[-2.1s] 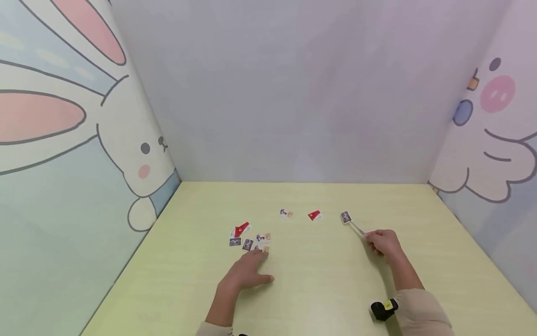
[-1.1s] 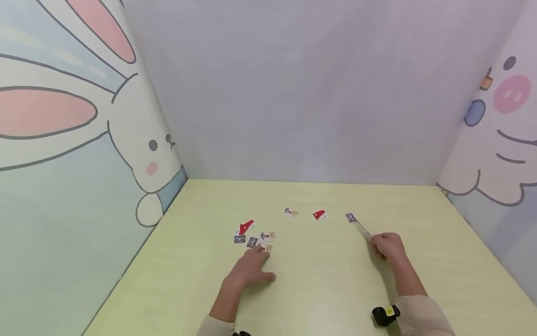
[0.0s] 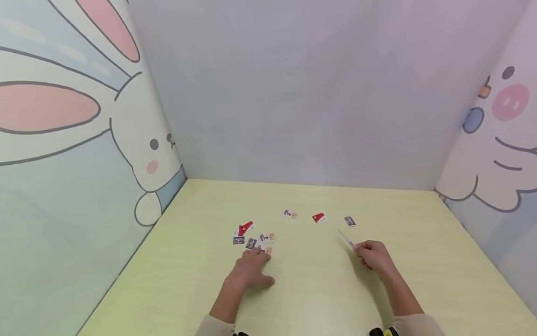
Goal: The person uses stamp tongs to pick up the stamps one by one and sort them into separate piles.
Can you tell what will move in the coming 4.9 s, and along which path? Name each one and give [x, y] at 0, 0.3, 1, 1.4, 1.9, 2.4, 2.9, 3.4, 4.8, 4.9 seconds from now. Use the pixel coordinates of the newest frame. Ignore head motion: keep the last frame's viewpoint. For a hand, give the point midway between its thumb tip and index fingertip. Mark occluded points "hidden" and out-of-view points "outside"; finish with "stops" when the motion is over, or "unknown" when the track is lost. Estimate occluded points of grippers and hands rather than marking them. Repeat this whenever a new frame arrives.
metal stamp tongs: [347, 239] [341, 239] [323, 241] [312, 245] [303, 250] [292, 254] [284, 254] [282, 252] stops
right hand: [358, 254] [351, 253] [334, 254] [323, 258] [313, 260] [301, 263] [294, 263] [290, 259] stops

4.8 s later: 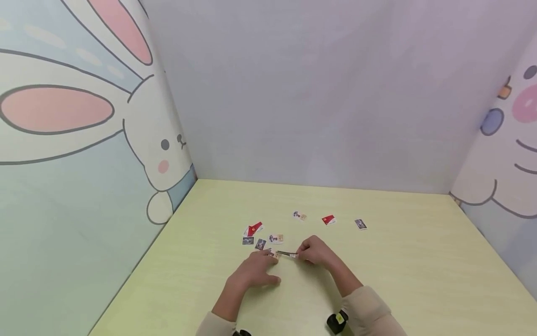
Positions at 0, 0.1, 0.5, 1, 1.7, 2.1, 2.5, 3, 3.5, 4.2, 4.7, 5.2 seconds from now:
metal stamp tongs: [288, 254] [288, 255] [290, 254] [290, 255] [292, 258] [300, 256] [307, 251] [311, 244] [312, 237] [316, 232] [316, 228] [316, 228]
white illustrated stamp: [274, 254] [273, 254] [274, 254] [274, 255] [275, 253] [282, 251] [291, 244] [295, 236] [298, 228] [303, 222] stops
left hand: [279, 276] [279, 277] [278, 278] [277, 279] [276, 277] [275, 272] [271, 265] [266, 256] [261, 249] stops
right hand: [298, 260] [298, 261] [300, 260] [301, 261] [304, 264] [312, 263] [319, 259] [321, 252] [323, 247] [327, 241] [325, 237] [324, 236]

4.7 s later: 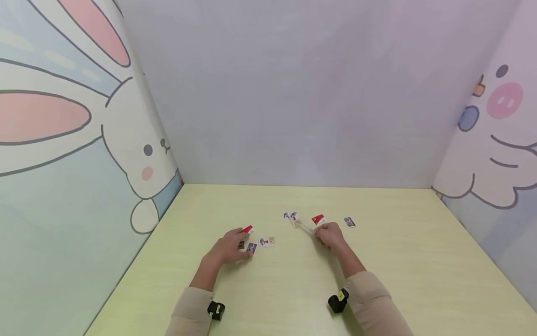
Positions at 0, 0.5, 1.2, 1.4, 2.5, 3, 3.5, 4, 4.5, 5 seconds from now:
metal stamp tongs: [307, 229] [307, 228] [308, 228] [308, 230] [305, 237] [298, 238] [292, 240] [284, 239] [278, 241] [274, 242]
left hand: [249, 249] [250, 252] [250, 252] [250, 252] [249, 252] [253, 254] [256, 256] stops
right hand: [317, 237] [316, 236] [317, 239] [318, 241] [314, 246] [307, 248] [300, 249] [294, 248] [287, 249] [283, 250]

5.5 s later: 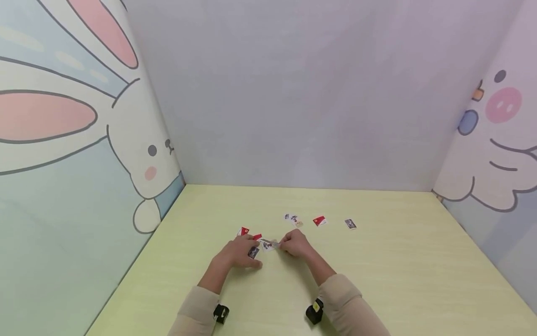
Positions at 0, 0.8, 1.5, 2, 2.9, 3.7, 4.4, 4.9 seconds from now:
metal stamp tongs: [271, 243] [272, 242] [272, 242] [272, 242] [272, 244] [281, 244] [301, 238] [310, 236]
red and white stamp: [257, 238] [257, 240] [258, 241] [257, 242] [258, 241] [265, 239] [285, 232] [294, 229]
left hand: [260, 258] [260, 260] [260, 261] [261, 261] [262, 262] [258, 260] [251, 251] [249, 250]
right hand: [280, 251] [282, 250] [281, 250] [281, 250] [281, 251] [291, 252] [311, 248] [320, 246]

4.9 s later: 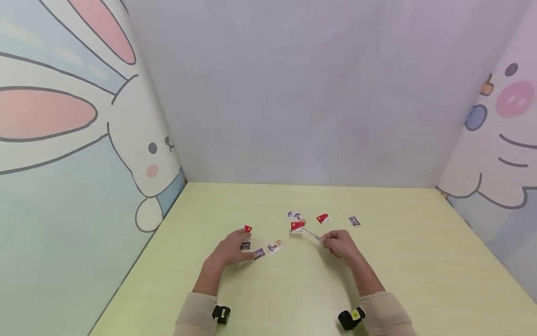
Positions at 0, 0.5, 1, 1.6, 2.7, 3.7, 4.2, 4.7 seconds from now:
metal stamp tongs: [314, 235] [321, 236] [328, 235] [337, 233] [342, 231] [344, 223] [346, 220] [341, 223]
red and white stamp: [298, 228] [305, 227] [313, 226] [323, 223] [328, 223] [333, 219] stops
right hand: [325, 245] [331, 245] [339, 246] [348, 244] [351, 244] [354, 234] [356, 231] [350, 232]

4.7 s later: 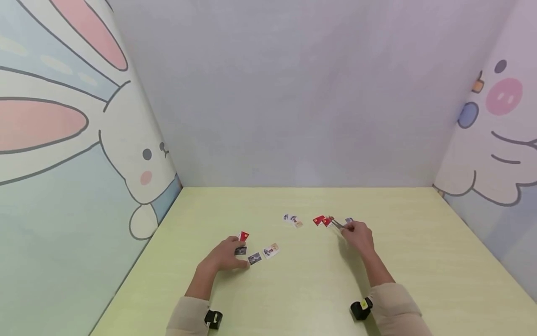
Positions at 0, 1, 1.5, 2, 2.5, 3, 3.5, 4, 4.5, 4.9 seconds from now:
metal stamp tongs: [337, 224] [309, 230] [297, 234] [289, 236] [278, 240] [267, 241] [263, 239] [260, 239] stops
right hand: [346, 233] [319, 240] [307, 244] [297, 245] [287, 248] [275, 248] [270, 246] [266, 246] stops

